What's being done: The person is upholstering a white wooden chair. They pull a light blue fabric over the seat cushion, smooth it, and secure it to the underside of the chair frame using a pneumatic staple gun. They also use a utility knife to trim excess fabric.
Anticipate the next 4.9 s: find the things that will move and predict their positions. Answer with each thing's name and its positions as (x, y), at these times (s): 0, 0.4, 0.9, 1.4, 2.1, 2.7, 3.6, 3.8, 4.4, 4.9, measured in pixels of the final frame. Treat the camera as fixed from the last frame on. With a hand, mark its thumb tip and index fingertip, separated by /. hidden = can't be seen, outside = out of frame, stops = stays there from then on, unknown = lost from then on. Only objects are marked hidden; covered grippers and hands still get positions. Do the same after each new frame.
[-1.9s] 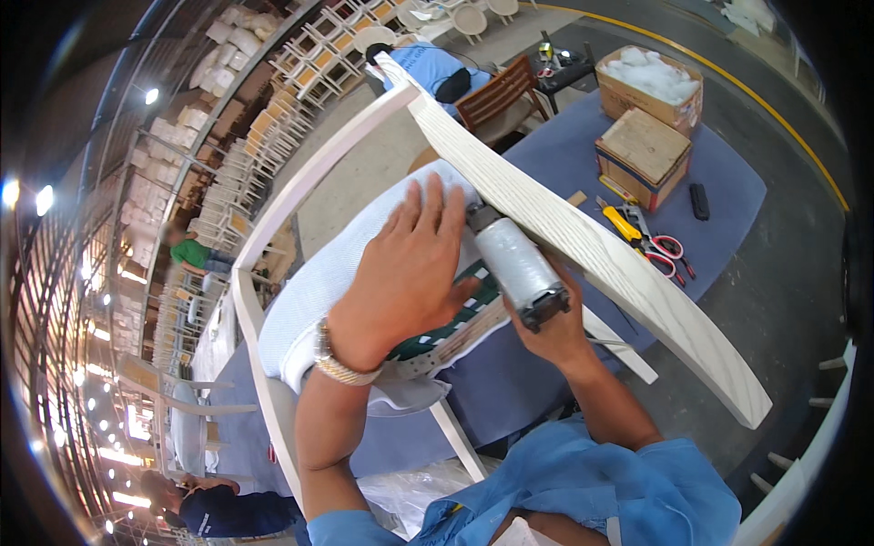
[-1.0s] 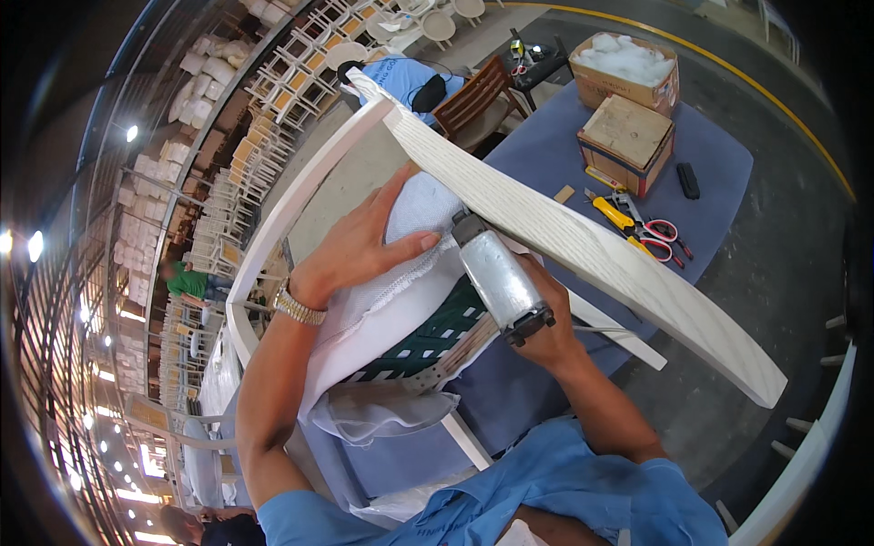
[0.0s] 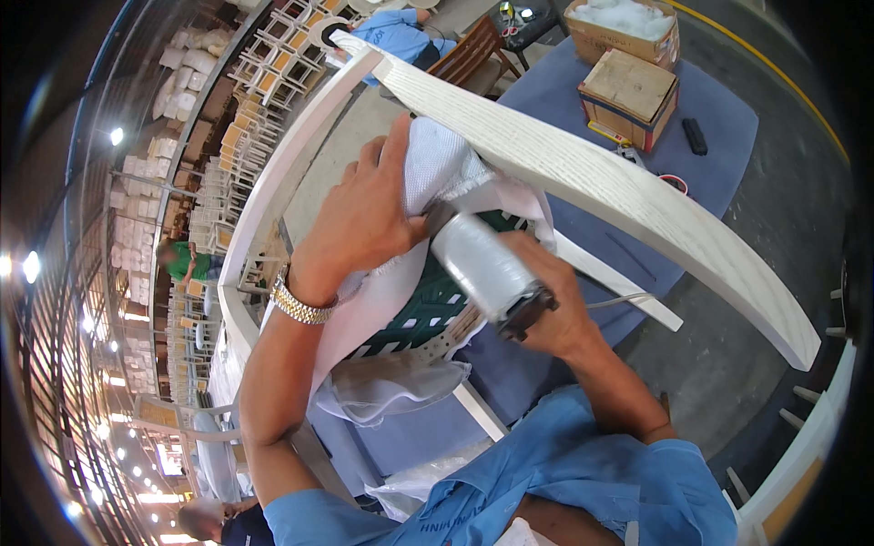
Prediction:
silver pneumatic staple gun: (488, 270) (516, 231) (514, 236) (475, 279) (486, 277) (536, 231) (484, 287) (471, 295) (539, 330) (519, 353)
light blue seat fabric: (417, 191) (388, 203) (369, 240) (405, 195) (329, 230) (372, 257) (402, 209) (398, 209) (306, 268) (334, 266)
left hand: (419, 217)/(400, 116) (402, 248)/(388, 140) (424, 201)/(404, 124) (409, 234)/(390, 131) (417, 271)/(419, 159) (416, 218)/(390, 142) (400, 249)/(383, 148) (386, 250)/(383, 144) (382, 393)/(368, 299) (327, 291)/(305, 244)
right hand: (484, 307)/(481, 242) (497, 280)/(502, 227) (501, 259)/(502, 225) (477, 316)/(469, 267) (477, 313)/(474, 253) (509, 268)/(513, 238) (467, 329)/(461, 278) (459, 334)/(451, 284) (548, 349)/(546, 318) (380, 370)/(347, 350)

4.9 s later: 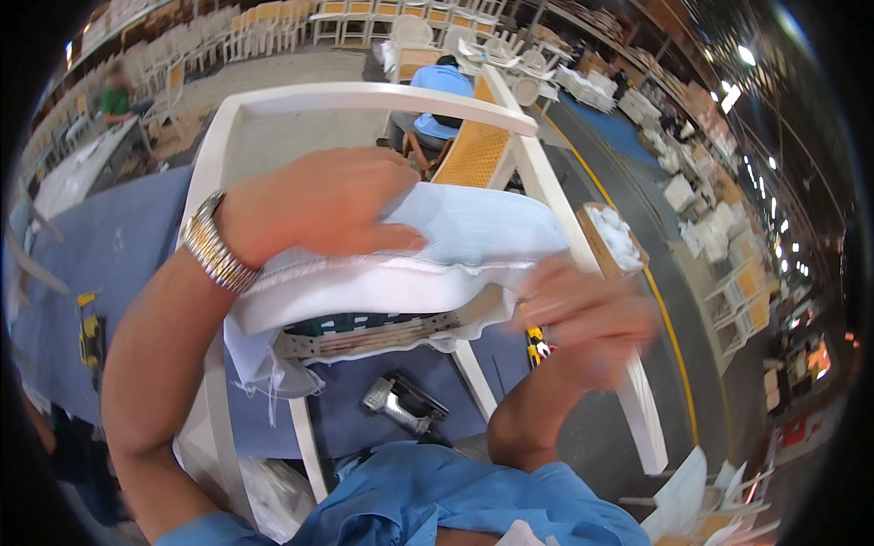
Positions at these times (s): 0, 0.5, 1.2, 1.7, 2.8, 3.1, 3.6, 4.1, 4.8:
left hand: (412, 239)/(410, 180) (417, 245)/(400, 182) (421, 253)/(406, 180) stops
right hand: (568, 352)/(539, 322) (496, 101)/(467, 101) (465, 214)/(447, 183) (595, 473)/(552, 472) (696, 476)/(673, 368) (687, 485)/(661, 366) (660, 484)/(644, 409) (697, 447)/(677, 407) (684, 454)/(666, 424)

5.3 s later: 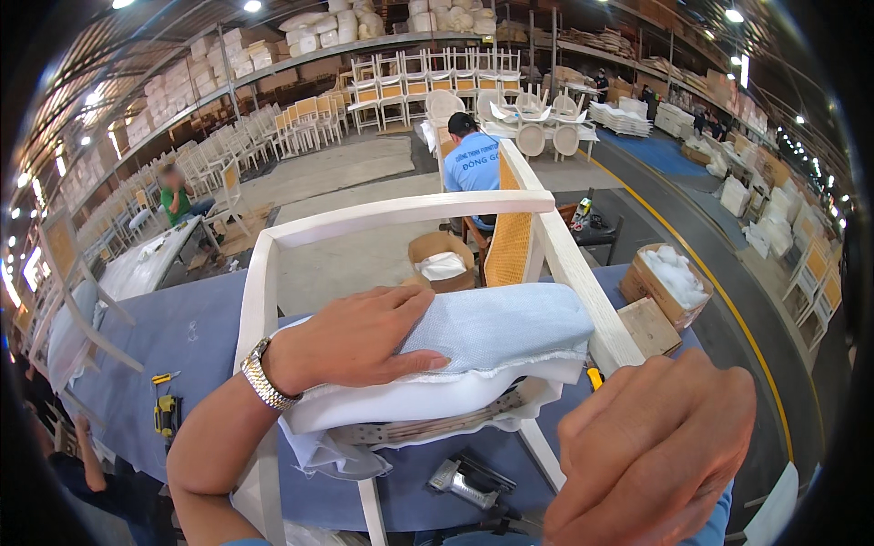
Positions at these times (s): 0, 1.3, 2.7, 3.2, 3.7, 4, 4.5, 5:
light blue seat fabric: (455, 325) (447, 332) (478, 326) (469, 327) (452, 328) (450, 329) stops
right hand: (557, 468)/(636, 451) outside outside (572, 536)/(552, 526) outside/(547, 529) outside/(541, 525) (527, 511)/(521, 476) (526, 511)/(516, 473)

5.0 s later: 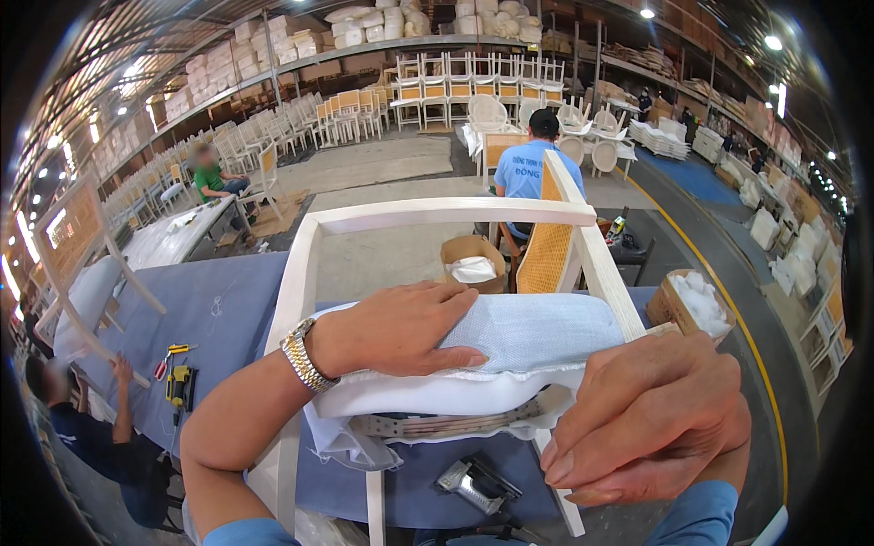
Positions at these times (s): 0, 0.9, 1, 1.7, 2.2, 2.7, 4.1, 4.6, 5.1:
light blue seat fabric: (489, 330) (480, 328) (479, 328) (467, 307) (492, 282) (435, 291) stops
left hand: (479, 366)/(466, 294) (479, 363)/(469, 296) (479, 363)/(470, 296) (481, 322)/(446, 300) (483, 313)/(461, 281) (725, 446)/(737, 384) unknown
right hand: (567, 506)/(564, 467) (503, 316)/(500, 293) (504, 315)/(501, 293) (529, 300)/(528, 287) outside outside outside outside outside

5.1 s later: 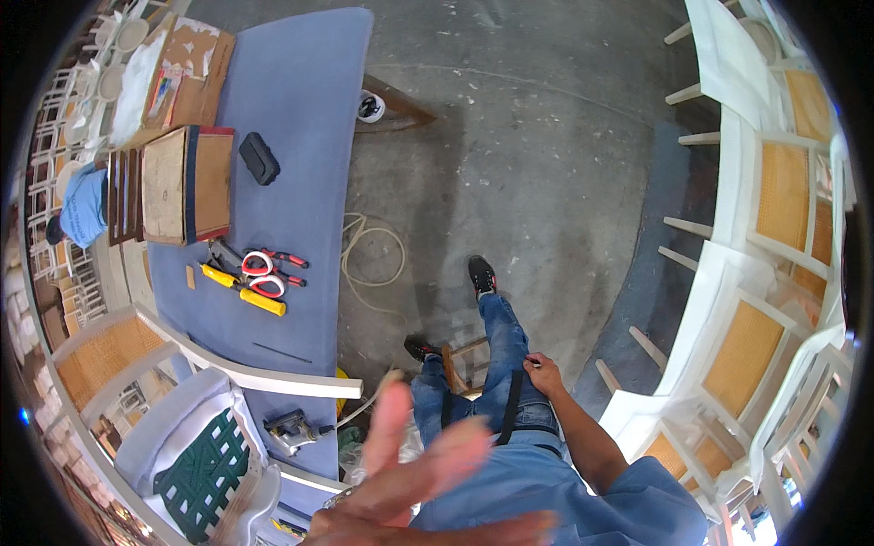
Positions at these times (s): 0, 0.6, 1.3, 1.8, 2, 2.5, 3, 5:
left hand: (509, 450)/(523, 359) (558, 354)/(559, 300) (398, 306)/(408, 310) (355, 365)/(354, 330) (345, 373)/(347, 327) (331, 399)/(342, 366) (253, 471)/(244, 447) unknown
right hand: (525, 362)/(528, 357) (523, 358)/(526, 352) (548, 341)/(549, 337) (548, 271)/(548, 267) (530, 266)/(531, 259) (498, 283)/(499, 273) (343, 468)/(347, 458) outside

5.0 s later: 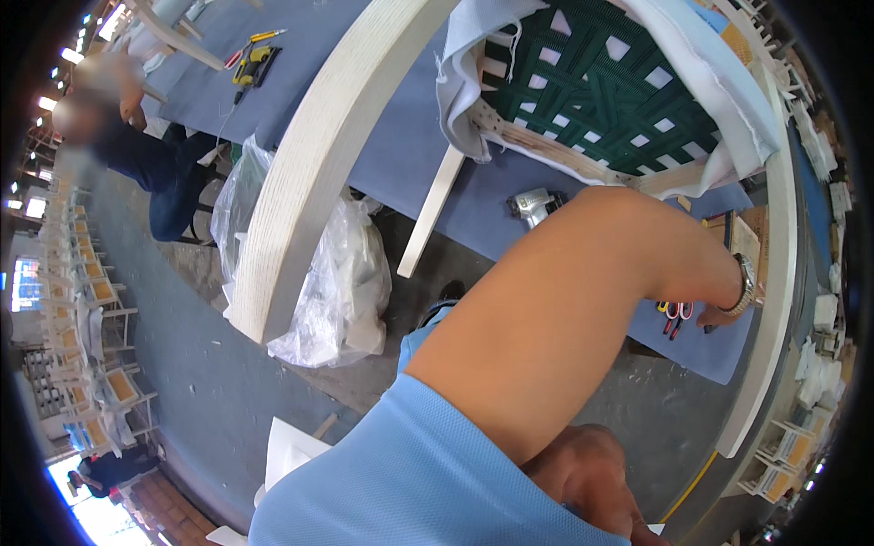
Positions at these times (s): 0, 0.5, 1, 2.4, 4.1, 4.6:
right hand: (550, 428)/(514, 410) (598, 369)/(538, 360) (543, 454)/(537, 429) (535, 367)/(536, 370) (537, 532)/(478, 464) outside/(662, 519)

